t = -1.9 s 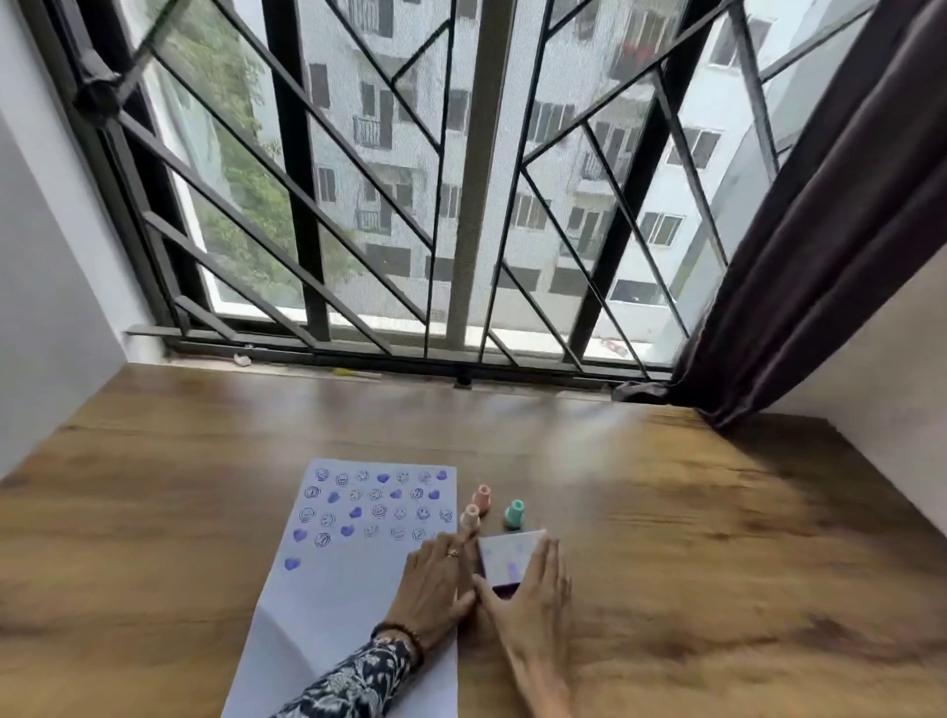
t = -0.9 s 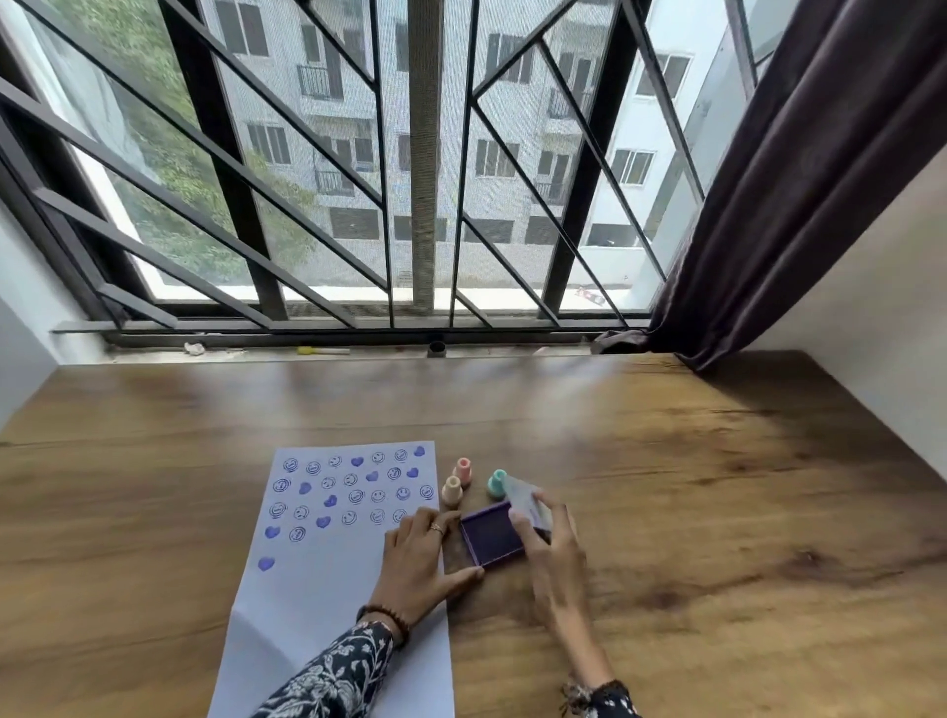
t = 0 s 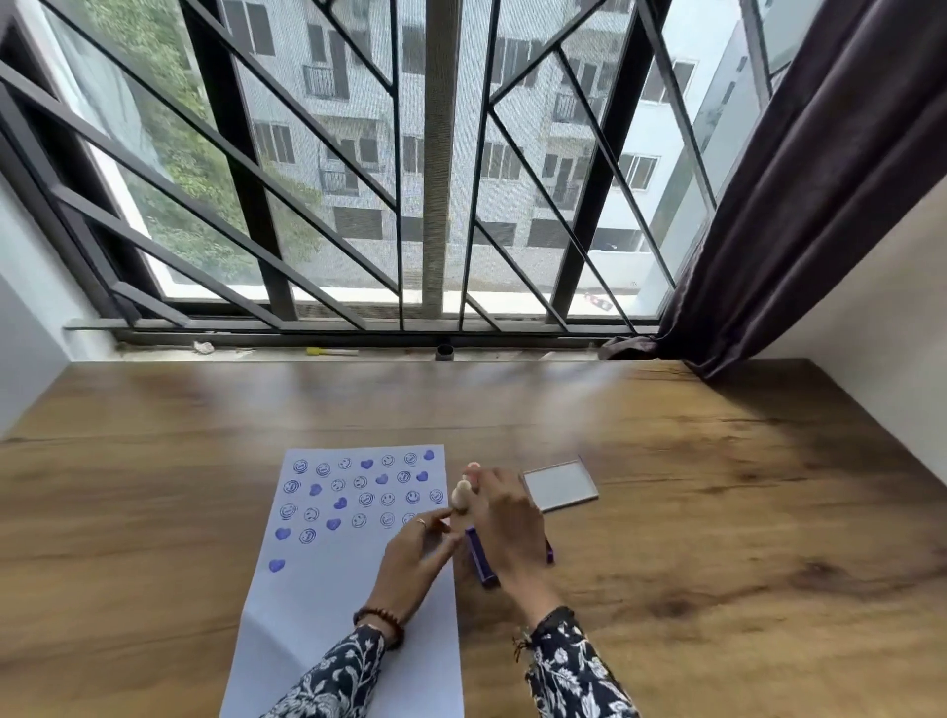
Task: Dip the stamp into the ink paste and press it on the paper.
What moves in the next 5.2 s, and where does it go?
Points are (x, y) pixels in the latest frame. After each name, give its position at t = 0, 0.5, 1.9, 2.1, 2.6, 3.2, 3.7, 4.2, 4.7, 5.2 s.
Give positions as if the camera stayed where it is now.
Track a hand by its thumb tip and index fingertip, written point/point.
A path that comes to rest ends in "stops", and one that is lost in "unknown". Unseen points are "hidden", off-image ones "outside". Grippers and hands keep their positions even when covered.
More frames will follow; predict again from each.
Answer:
cream stamp: (462, 494) (460, 504) (498, 547) (489, 544) (486, 541) (475, 530) (328, 573) (301, 577) (302, 576) (371, 549)
left hand: (458, 538)/(453, 513) (439, 509)/(446, 501) (488, 582)/(471, 510) (485, 575)/(473, 512) (485, 574)/(473, 512) (379, 552)/(380, 496) (296, 613)/(270, 516) (289, 610)/(263, 516) (290, 612)/(265, 519) (299, 598)/(278, 509)
right hand: (469, 476)/(469, 469) (463, 496)/(463, 480) (492, 539)/(497, 536) (484, 532)/(488, 536) (491, 528)/(488, 534) (468, 526)/(470, 532) (311, 568)/(317, 566) (293, 558)/(303, 551) (307, 560)/(310, 559) (362, 542)/(363, 543)

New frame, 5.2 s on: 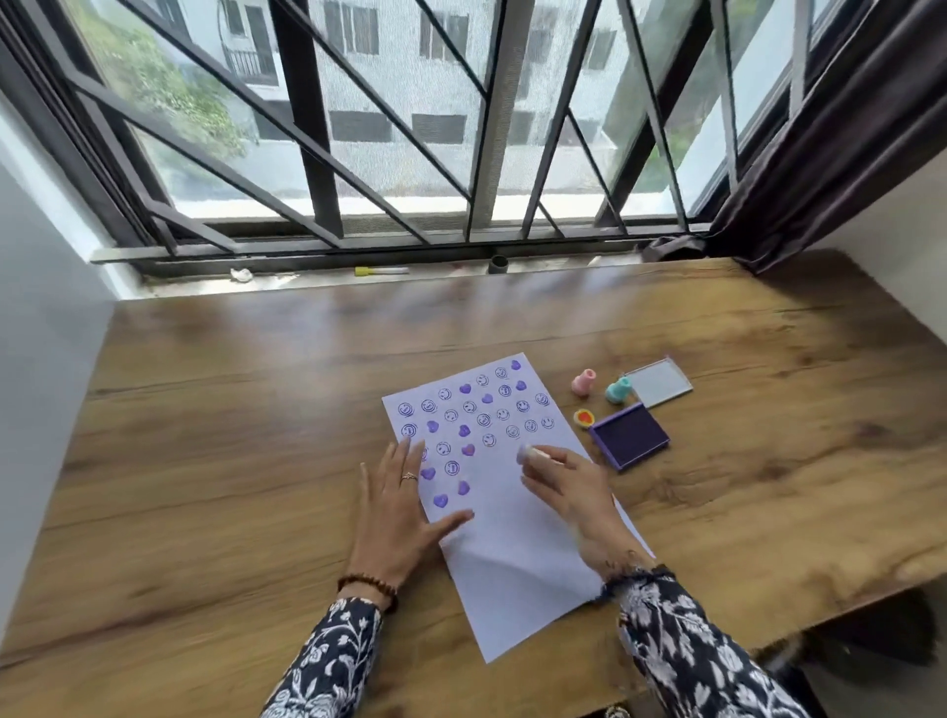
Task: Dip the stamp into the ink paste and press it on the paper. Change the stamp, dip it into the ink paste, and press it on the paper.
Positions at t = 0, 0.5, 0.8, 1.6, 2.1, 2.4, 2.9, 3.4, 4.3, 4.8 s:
cream stamp: (530, 457) (635, 419) (647, 408) (614, 409) (583, 400) stops
teal stamp: (617, 389) (617, 389) (617, 389) (617, 390) (616, 391) (623, 385) (652, 399) (650, 423) (610, 440) (606, 434)
teal stamp cap: hidden hidden hidden hidden hidden hidden (657, 399) (603, 427) (600, 443) (601, 442)
left hand: (472, 507)/(421, 433) (589, 417)/(597, 404) (595, 406)/(593, 404) (615, 426)/(615, 411) (582, 409)/(565, 395) (590, 398)/(579, 381) (656, 417)/(672, 391) (605, 436)/(608, 420) (598, 452)/(603, 438) (600, 450)/(604, 436)
right hand: (525, 453)/(523, 453) (629, 416)/(625, 413) (638, 406)/(640, 402) (617, 403)/(606, 400) (630, 379)/(622, 367) (630, 383)/(625, 372) (659, 387)/(644, 392) (663, 418)/(661, 410) (615, 432)/(608, 427) (627, 421)/(613, 425)

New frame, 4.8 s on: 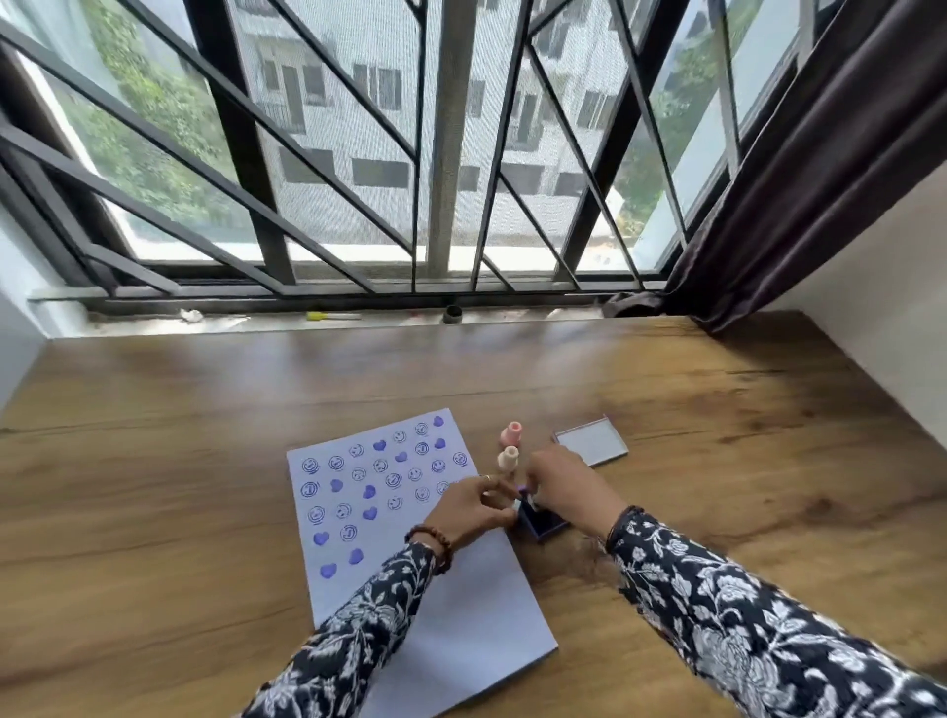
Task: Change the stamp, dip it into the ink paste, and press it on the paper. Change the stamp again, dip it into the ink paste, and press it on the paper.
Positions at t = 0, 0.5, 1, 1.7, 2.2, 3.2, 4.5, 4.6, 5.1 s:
teal stamp: (525, 497) (435, 525) (375, 542) (395, 507) (466, 512) (567, 489) (536, 451) stops
pink stamp: (511, 434) (511, 434) (511, 434) (511, 434) (511, 434) (511, 434) (530, 415) (534, 418) (565, 499)
teal stamp cap: (515, 506) (325, 509) (318, 516) (312, 516) (437, 507) (554, 488) hidden hidden hidden
pink stamp cap with yellow center: hidden hidden hidden hidden hidden hidden (519, 411) (529, 412) (508, 494)
left hand: (512, 515)/(520, 500) (326, 526)/(325, 507) (322, 536)/(319, 508) (317, 532)/(314, 508) (436, 520)/(442, 505) (559, 497)/(558, 480) (534, 418)/(524, 402) (546, 420)/(533, 405) (514, 498)/(516, 486)
right hand: (544, 485)/(529, 488) (420, 527)/(420, 517) (383, 532)/(373, 518) (386, 517)/(390, 504) (479, 516)/(464, 496) (572, 496)/(566, 475) (533, 407)/(518, 410) (546, 407)/(520, 415) (567, 490)/(566, 490)

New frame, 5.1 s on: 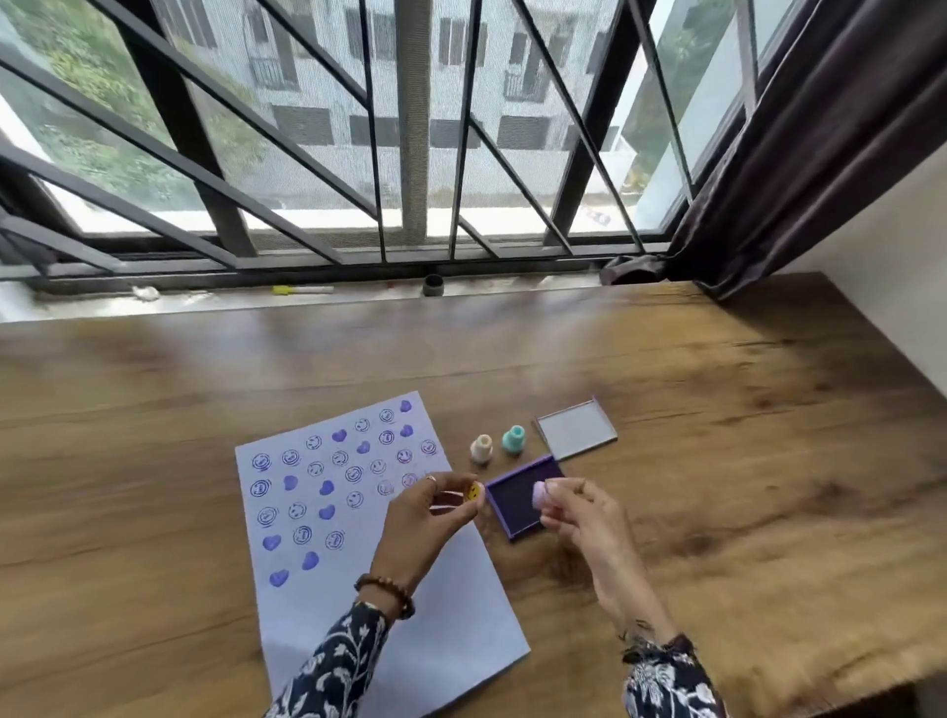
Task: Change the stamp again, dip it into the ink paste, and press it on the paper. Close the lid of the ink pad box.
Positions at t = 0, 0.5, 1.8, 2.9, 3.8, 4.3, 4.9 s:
pink stamp: (542, 494) (515, 507) (360, 532) (374, 508) (446, 527) (519, 516) (490, 408)
pink stamp cap with yellow center: (475, 493) (485, 509) (267, 531) (252, 518) (430, 526) (508, 517) hidden
left hand: (482, 497)/(484, 484) (492, 508)/(493, 504) (280, 540)/(281, 511) (267, 526)/(266, 509) (428, 540)/(442, 521) (511, 525)/(514, 504) (461, 476)/(439, 434)
right hand: (543, 486)/(541, 487) (510, 499)/(511, 505) (348, 524)/(355, 521) (360, 507)/(356, 510) (436, 536)/(443, 513) (521, 507)/(520, 506) (497, 395)/(487, 381)

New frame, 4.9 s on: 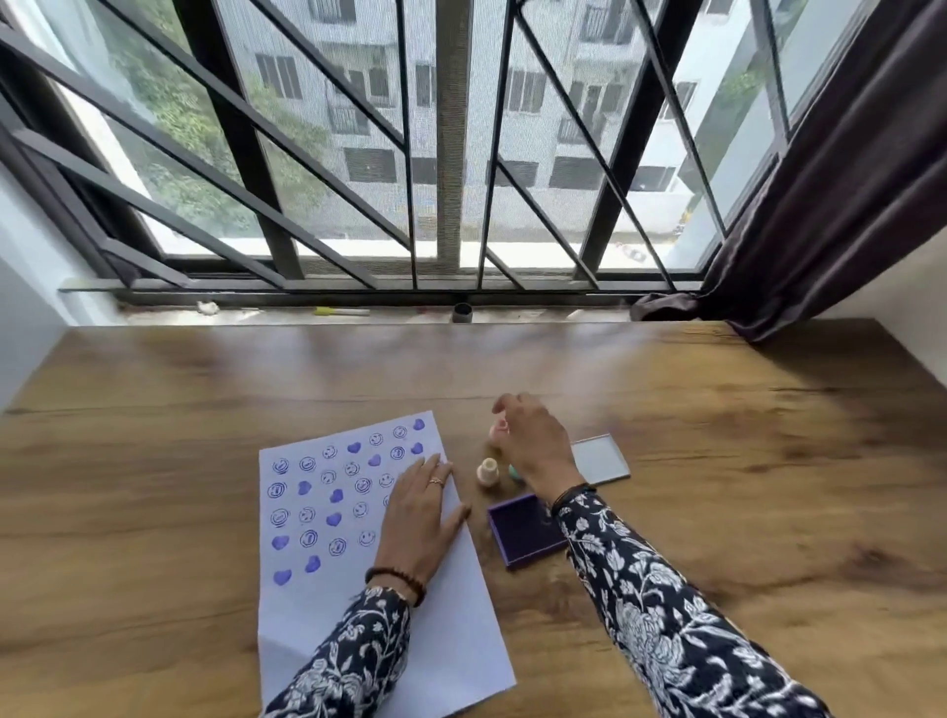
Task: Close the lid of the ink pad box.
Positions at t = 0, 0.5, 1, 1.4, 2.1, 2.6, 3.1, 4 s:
white ink pad lid: (598, 460) (581, 465) (591, 455) (549, 504) (541, 520) (535, 525) (527, 523) (526, 515)
left hand: (465, 497)/(447, 454) (504, 543)/(476, 483) (517, 560)/(491, 493) (517, 560)/(491, 494) (508, 562)/(490, 495) (509, 564)/(491, 500) (506, 563)/(491, 500) (506, 570)/(491, 484)
right hand: (505, 420)/(498, 406) (608, 439)/(607, 436) (638, 446)/(635, 452) (527, 526)/(532, 486) (516, 540)/(546, 499) (512, 556)/(542, 501) (503, 546)/(550, 486) (492, 529)/(558, 479)

